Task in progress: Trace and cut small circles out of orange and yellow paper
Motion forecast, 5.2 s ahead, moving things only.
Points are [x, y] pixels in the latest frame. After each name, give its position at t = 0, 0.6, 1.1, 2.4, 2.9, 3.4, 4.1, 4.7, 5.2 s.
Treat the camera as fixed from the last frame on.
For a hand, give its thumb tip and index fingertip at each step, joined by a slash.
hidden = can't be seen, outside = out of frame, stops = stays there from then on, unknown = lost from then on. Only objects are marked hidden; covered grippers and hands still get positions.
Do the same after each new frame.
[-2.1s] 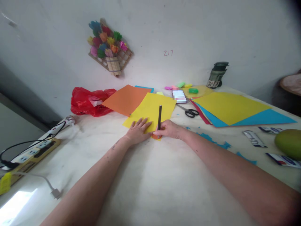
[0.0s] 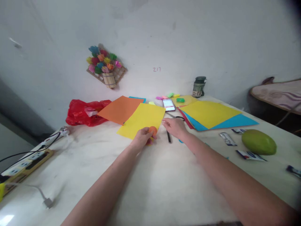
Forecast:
yellow paper sheet: [143, 121] [144, 122] [146, 119] [143, 115] [143, 117] [140, 118] [137, 116] stops
small orange paper circle: [153, 131] [165, 126] [164, 128] stops
black-handled scissors: [175, 117] [175, 117] [175, 117] [172, 113] [157, 121] [157, 121] [151, 131] stops
left hand: [155, 131]/[153, 134] [131, 127]/[126, 127] [132, 127]/[129, 128] [141, 120]/[140, 117] [143, 122]/[143, 118] [146, 123]/[145, 119] [138, 122]/[137, 118] [141, 122]/[141, 118] [142, 120]/[142, 119]
right hand: [164, 123]/[163, 123] [169, 124]/[168, 127] [166, 126]/[167, 126] [170, 116]/[171, 114] [155, 125]/[158, 120] [152, 124]/[156, 118] [146, 131]/[151, 135] stops

